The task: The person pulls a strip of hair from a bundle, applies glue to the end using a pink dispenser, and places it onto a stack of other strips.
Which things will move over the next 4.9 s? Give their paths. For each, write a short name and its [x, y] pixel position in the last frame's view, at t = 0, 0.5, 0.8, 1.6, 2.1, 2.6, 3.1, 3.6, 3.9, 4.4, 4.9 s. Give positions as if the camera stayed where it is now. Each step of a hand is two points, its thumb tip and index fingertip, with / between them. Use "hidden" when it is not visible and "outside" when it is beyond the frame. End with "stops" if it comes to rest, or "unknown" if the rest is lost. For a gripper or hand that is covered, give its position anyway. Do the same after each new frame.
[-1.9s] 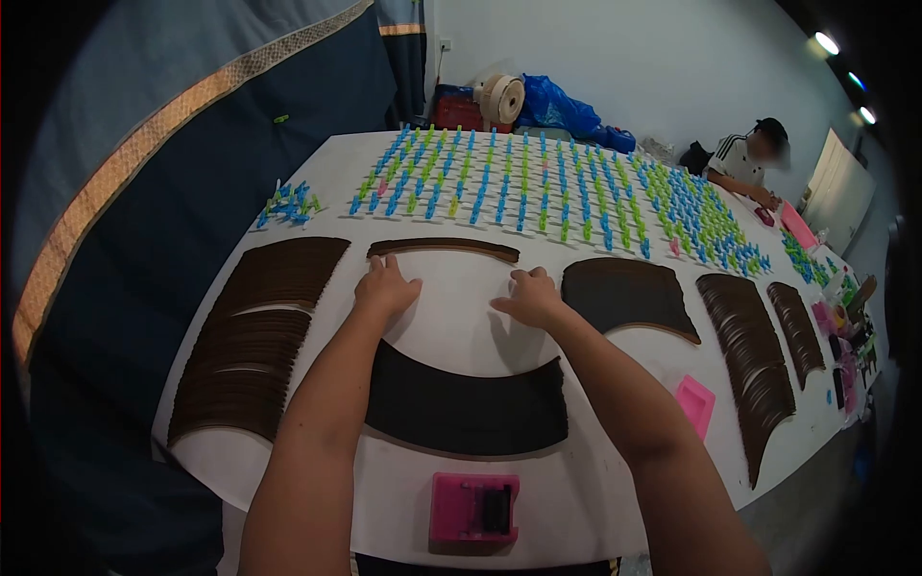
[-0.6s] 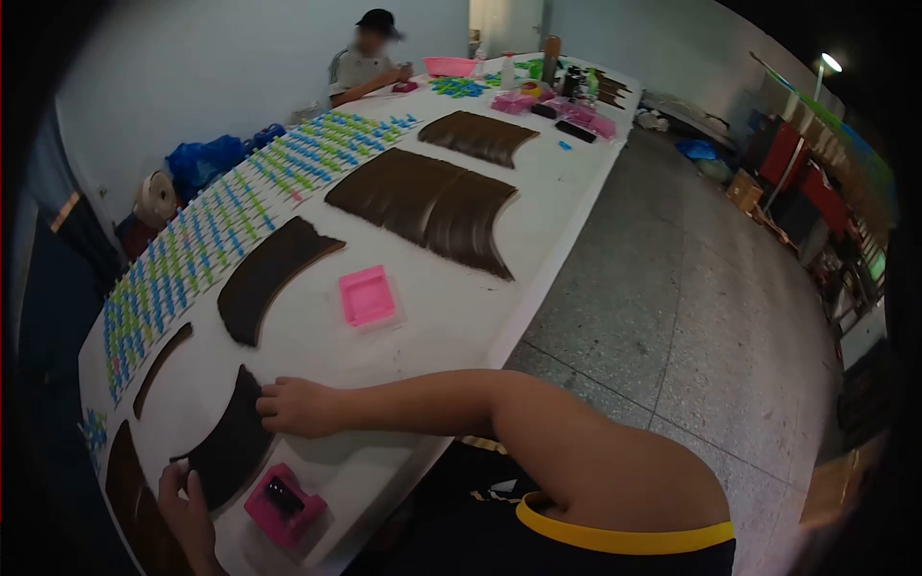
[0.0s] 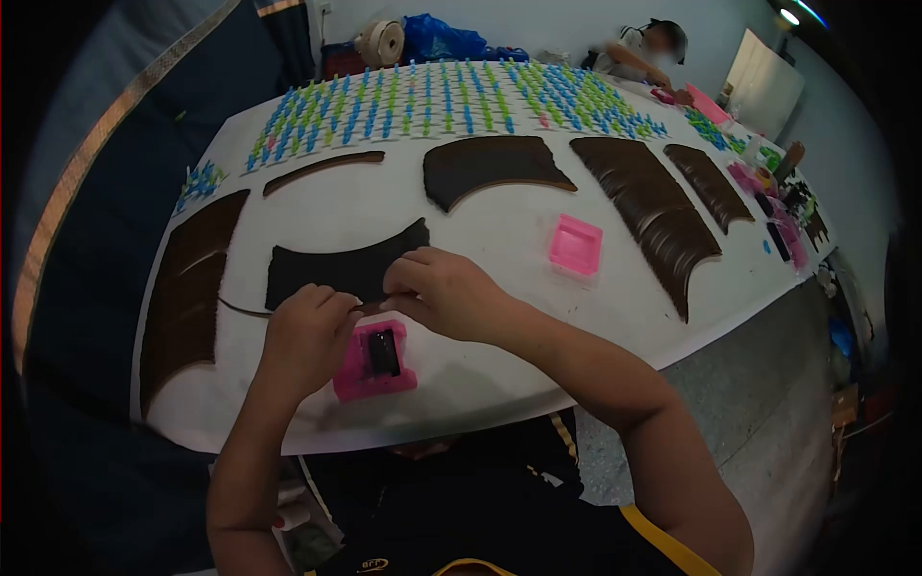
thin curved brown strip: [310, 314] [258, 288] [267, 281] [264, 340] [293, 354] [400, 343] [445, 329] [450, 259] [427, 266] [390, 283] [376, 275]
left hand: [352, 319]/[349, 309] [315, 340]/[329, 338] [329, 340]/[331, 344] [333, 359]/[343, 351] [349, 361]/[360, 351] [354, 359]/[367, 352] [356, 358]/[369, 350] [391, 343]/[392, 324] [368, 328]/[366, 313] [300, 322]/[301, 308] [291, 324]/[292, 313]
right hand: [395, 304]/[402, 293] [377, 349]/[372, 341] [372, 349]/[371, 339] [396, 344]/[379, 343] [416, 342]/[394, 342] [535, 315]/[524, 313] [567, 302]/[558, 297] [571, 165]/[552, 156] [575, 149]/[569, 144] [568, 234]/[556, 237] [568, 233]/[543, 231]

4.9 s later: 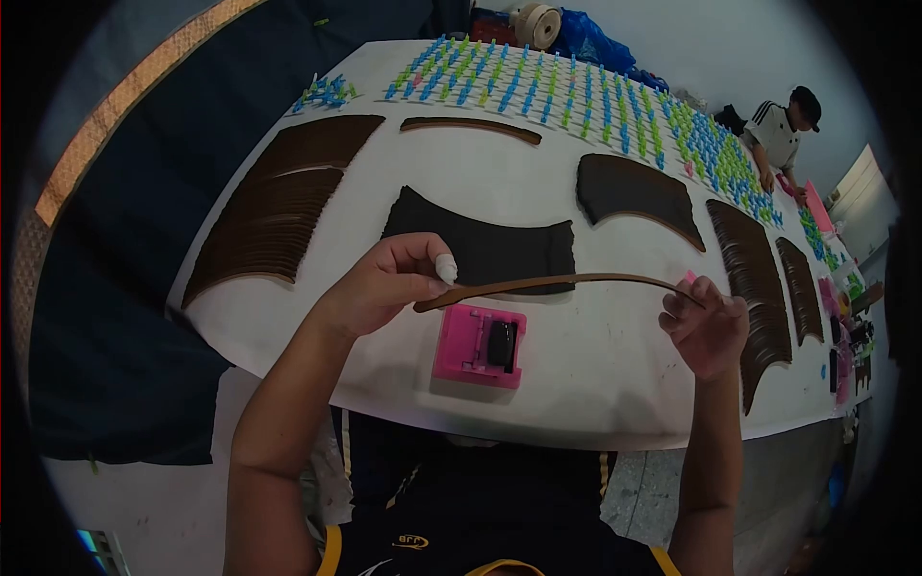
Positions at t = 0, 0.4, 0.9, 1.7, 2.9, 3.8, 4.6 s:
thin curved brown strip: [568, 278] [584, 343] [598, 347] [596, 350] [658, 306] [504, 129] [471, 125]
left hand: [437, 287]/[443, 276] [463, 321]/[466, 319] [483, 337]/[488, 332] [485, 339]/[490, 337] [402, 288]/[412, 275] [414, 156]/[422, 147] [453, 162]/[449, 154]
right hand: [722, 305]/[704, 294] [696, 347]/[696, 342] [677, 361]/[674, 355] [672, 364]/[670, 359] [666, 343]/[675, 314] [572, 160]/[577, 159] [532, 162]/[537, 154]

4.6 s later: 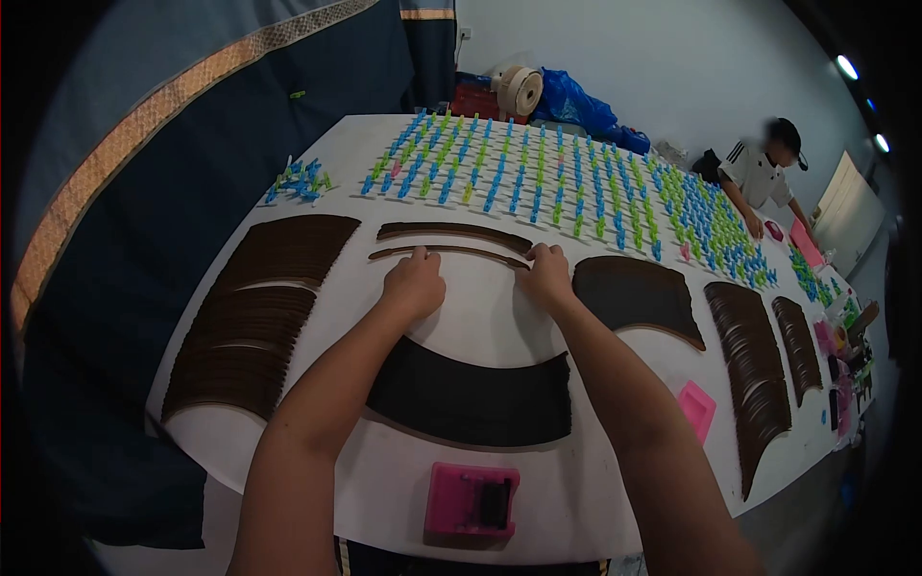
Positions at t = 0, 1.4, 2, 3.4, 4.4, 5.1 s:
thin curved brown strip: hidden hidden hidden [465, 446] [401, 414] [407, 419]
left hand: [435, 281]/[431, 268] [444, 268]/[434, 247] [431, 269]/[403, 248] [455, 424]/[453, 407] [448, 497]/[459, 507] [454, 497]/[457, 507]
right hand: [521, 272]/[527, 262] [495, 284]/[518, 266] [494, 285]/[517, 262] [562, 446]/[562, 443] [500, 499]/[497, 491] [493, 503]/[497, 495]

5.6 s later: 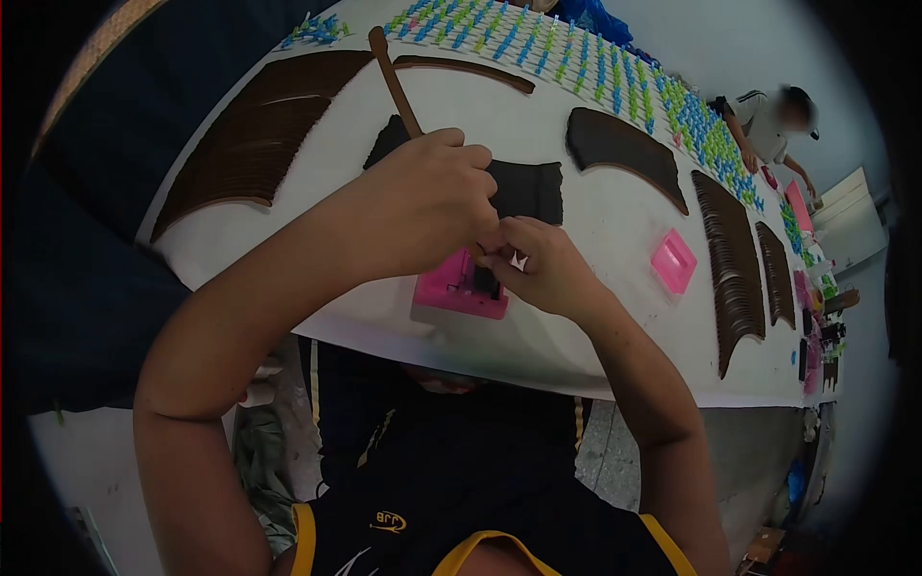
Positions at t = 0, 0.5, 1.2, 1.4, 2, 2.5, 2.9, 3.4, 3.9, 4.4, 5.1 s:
thin curved brown strip: [418, 137] [385, 161] [389, 235] [387, 235] [509, 271] [556, 282] [600, 253] [604, 217] [560, 176] [505, 91] [460, 79]
left hand: [464, 224]/[452, 237] [441, 230]/[449, 236] [450, 263]/[471, 259] [451, 264]/[469, 261] [458, 265]/[477, 263] [459, 262]/[481, 262] [494, 265]/[511, 256] [523, 253]/[525, 240] [434, 166]/[447, 154] [380, 95]/[390, 86] [447, 93]/[452, 92]
right hand: [486, 260]/[485, 245] [502, 265]/[494, 250] [528, 277]/[508, 265] [529, 279]/[507, 266] [629, 308]/[621, 300] [650, 317]/[644, 308] [721, 263]/[716, 249] [736, 190]/[734, 181] [706, 242]/[688, 230] [609, 140]/[614, 129] [521, 91]/[526, 91]

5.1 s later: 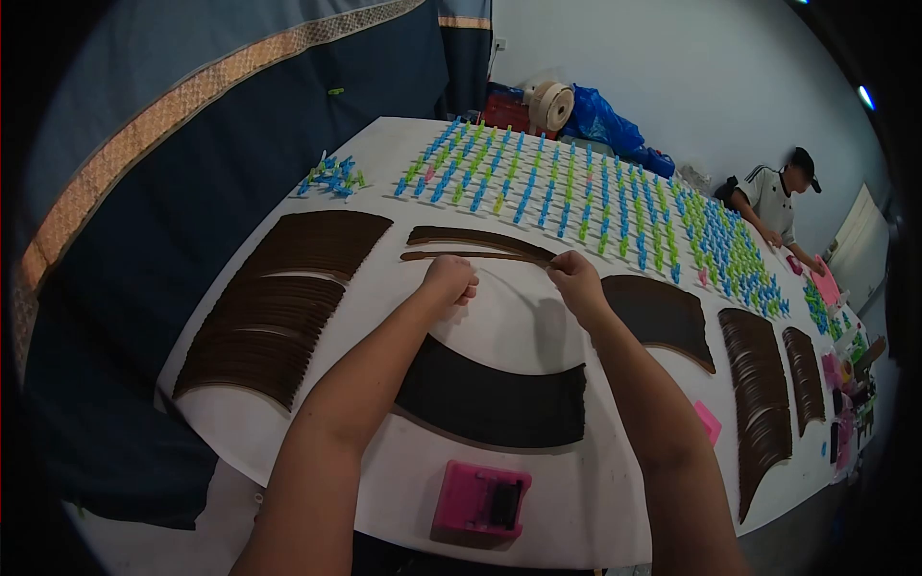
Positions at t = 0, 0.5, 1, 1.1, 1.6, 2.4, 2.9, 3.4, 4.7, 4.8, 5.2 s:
thin curved brown strip: hidden hidden hidden hidden hidden [478, 442] [478, 442] [477, 446] [452, 410] [452, 407] [445, 412]
left hand: [466, 276]/[472, 274] [465, 286]/[465, 271] [473, 276]/[467, 258] [473, 276]/[466, 258] [473, 277]/[464, 259] [462, 281]/[437, 259] [462, 280]/[435, 253] [455, 300]/[437, 267] [480, 492]/[483, 501] [481, 491]/[480, 500] [475, 492]/[475, 503]
right hand: [544, 270]/[549, 267] [526, 313]/[538, 290] [521, 297]/[543, 281] [520, 296]/[543, 280] [521, 294]/[544, 277] [539, 357]/[544, 327] [562, 452]/[563, 434] [565, 447]/[568, 445] [515, 499]/[513, 491] [513, 497]/[512, 490] [503, 499]/[510, 493]

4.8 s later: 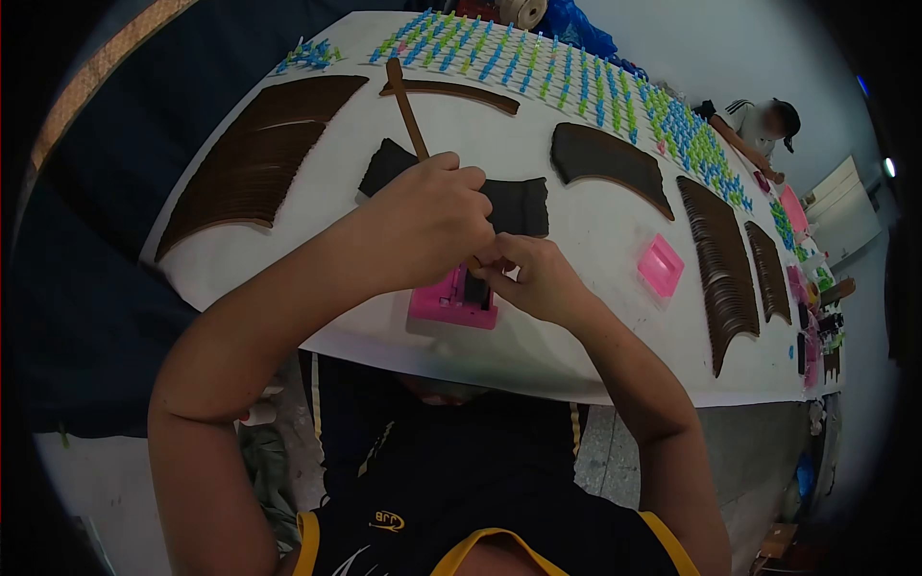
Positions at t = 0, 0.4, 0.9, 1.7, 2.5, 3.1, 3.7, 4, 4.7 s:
thin curved brown strip: [424, 156] [417, 158] [374, 239] [468, 275] [567, 280] [582, 230] [536, 199] [524, 185] [510, 143]
left hand: [452, 238]/[451, 247] [446, 238]/[446, 249] [438, 274]/[451, 272] [448, 278]/[465, 276] [466, 277]/[482, 275] [499, 271]/[504, 255] [383, 212]/[394, 201] [358, 208]/[367, 199] [355, 159]/[361, 152]
right hand: [483, 274]/[482, 262] [473, 269]/[480, 262] [508, 283]/[494, 276] [574, 303]/[563, 297] [674, 297]/[669, 287] [716, 195]/[711, 185] [675, 261]/[651, 250] [643, 257]/[644, 220] [613, 197]/[624, 184]

